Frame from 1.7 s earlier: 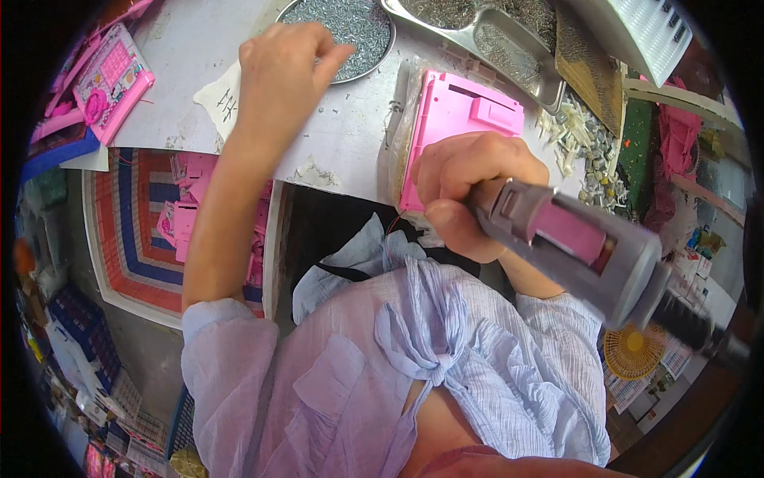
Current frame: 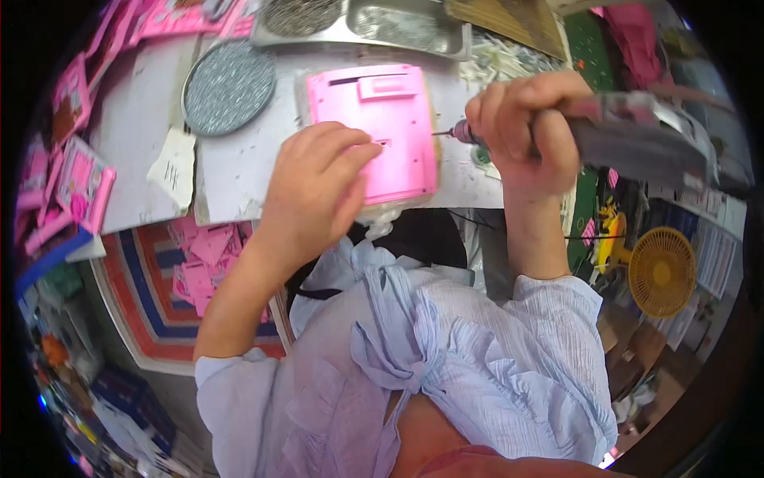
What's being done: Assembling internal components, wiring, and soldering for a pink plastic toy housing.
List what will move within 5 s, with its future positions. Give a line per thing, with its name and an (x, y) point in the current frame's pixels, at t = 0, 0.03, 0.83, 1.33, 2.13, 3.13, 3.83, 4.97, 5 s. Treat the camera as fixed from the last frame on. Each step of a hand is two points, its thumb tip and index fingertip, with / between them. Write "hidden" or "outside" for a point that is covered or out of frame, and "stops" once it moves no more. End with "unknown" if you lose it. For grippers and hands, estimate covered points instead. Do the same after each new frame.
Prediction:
grey electric screwdriver: (621, 137) (621, 135) (584, 158) (599, 124) (602, 79) hidden (537, 11) stops
closed pink toy housing: (376, 131) (376, 131) (378, 134) (218, 287) hidden hidden hidden hidden hidden
open pink toy housing with circuit board: hidden hidden hidden hidden (66, 105) (369, 142) (360, 139) (369, 140) (368, 140)
left hand: (357, 182)/(375, 147) (370, 175)/(387, 143) (397, 137)/(398, 107) (222, 296)/(225, 291) (93, 99)/(84, 108) (345, 225)/(345, 213) (363, 209)/(353, 200) stops
right hand: (550, 120)/(522, 87) (541, 112)/(521, 90) (500, 142)/(500, 134) (643, 143)/(622, 115) (577, 91)/(568, 25) (414, 137)/(422, 110) (382, 114)/(389, 116) (427, 90)/(428, 77) (421, 77)/(422, 65)

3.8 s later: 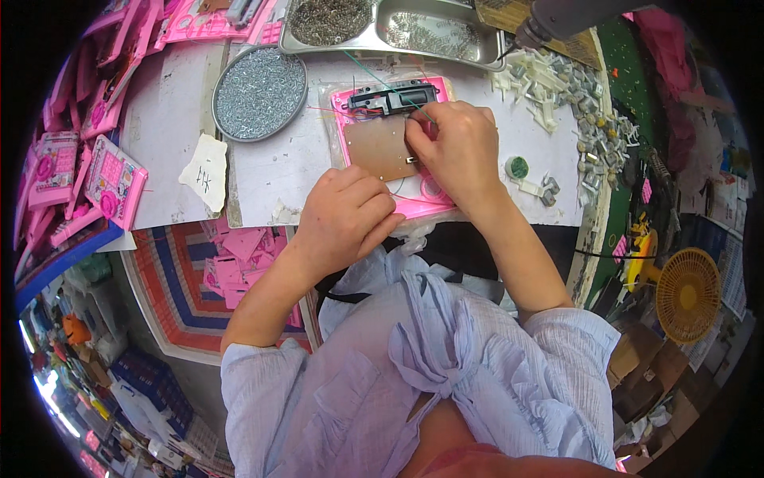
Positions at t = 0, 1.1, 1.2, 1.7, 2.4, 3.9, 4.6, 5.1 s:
open pink toy housing with circuit board: (392, 149) (401, 151) (400, 151) (404, 149) (415, 139) (399, 147) (386, 157) (397, 157)
left hand: (394, 220)/(384, 211) (389, 220)/(382, 211) (389, 219)/(382, 211) (410, 201)/(397, 184) (430, 157)/(426, 151) (368, 234)/(368, 195) (367, 247)/(364, 200) (368, 242)/(365, 196)
right hand: (413, 124)/(421, 126) (459, 100)/(460, 86) (453, 86)/(454, 73) (491, 126)/(485, 123) (506, 131)/(536, 82) (389, 235)/(377, 215) unknown

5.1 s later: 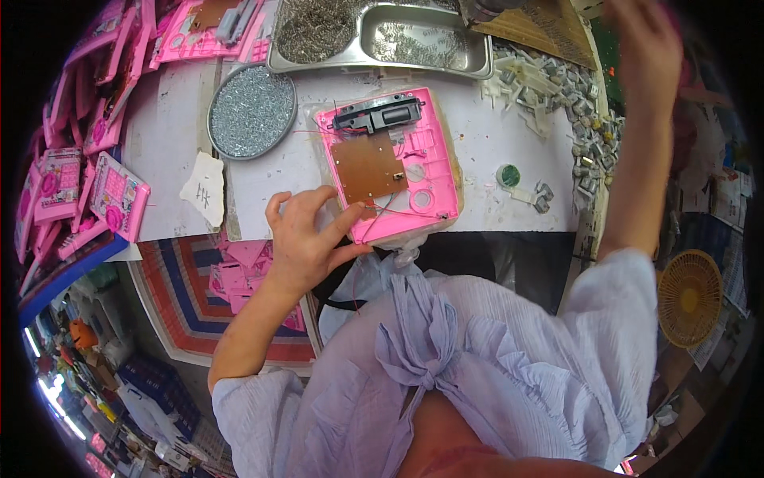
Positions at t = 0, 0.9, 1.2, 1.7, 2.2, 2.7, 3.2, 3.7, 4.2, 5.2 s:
white plastic latch: hidden hidden hidden hidden (504, 137) (438, 227) (506, 209) (517, 199) (501, 177) (414, 172)
small metal coil spring: hidden hidden hidden hidden hidden (409, 225) (474, 207) (485, 194) (471, 171) hidden
left hand: (362, 251)/(358, 207) (354, 243)/(366, 214) (352, 258)/(364, 218) (423, 29)/(414, 24) (326, 130)/(338, 100) (390, 220)/(387, 213) (410, 185)/(419, 174) (425, 185)/(428, 167) (424, 186)/(425, 177) (388, 152)/(379, 154)
right hand: (623, 2)/outside (429, 211)/(426, 198) (483, 144)/(474, 124) (493, 131)/(492, 125) (499, 148)/(493, 121) (452, 237)/(450, 213) (501, 225)/(509, 196) (510, 216)/(521, 188) (496, 197)/(508, 173) (429, 182)/(426, 166)

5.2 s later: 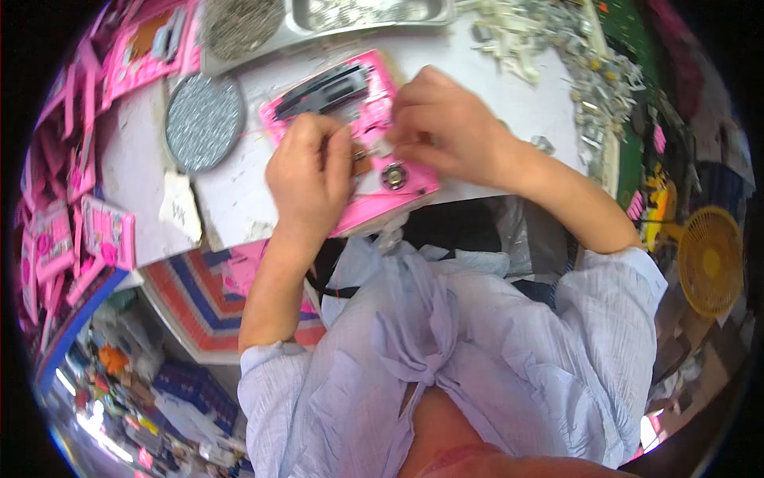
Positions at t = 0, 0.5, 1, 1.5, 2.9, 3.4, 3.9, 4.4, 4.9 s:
silver-grey plastic button: hidden hidden (532, 38) (485, 161) (556, 174) (522, 127) (512, 128) (483, 121) (496, 133)
left hand: (346, 130)/(336, 135) (324, 137)/(327, 150) (402, 129)/(391, 90) (489, 180)/(476, 155) outside outside (408, 215)/(411, 205) (374, 191)/(369, 184) (407, 163)/(407, 158)
right hand: (402, 154)/(394, 137) (611, 42)/(616, 38) (539, 49)/(544, 32) (509, 171)/(504, 150) (565, 196)/(570, 182) (527, 146)/(522, 114) (516, 139)/(506, 109) (484, 142)/(476, 100) (494, 157)/(491, 110)

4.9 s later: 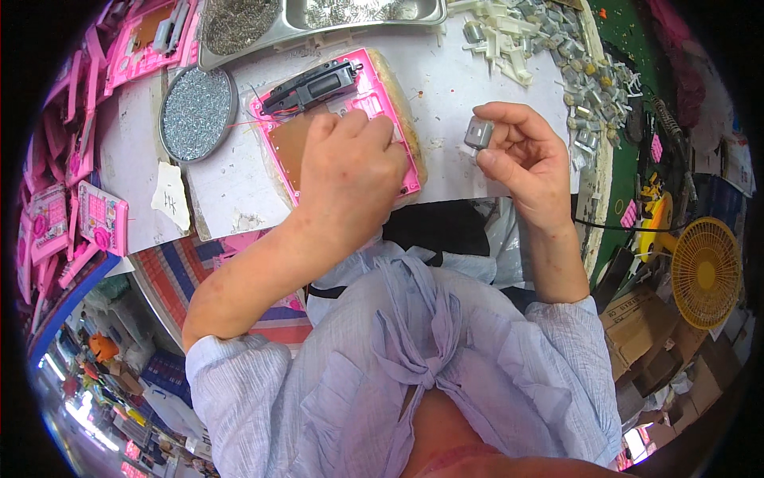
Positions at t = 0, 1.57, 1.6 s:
silver-grey plastic button: (479, 133) (406, 168) (403, 169)
left hand: (390, 162)/(390, 156) (357, 200)/(361, 188) (359, 201)/(363, 191)
right hand: (476, 156)/(475, 109) (411, 193)/(394, 139) (409, 196)/(391, 142)

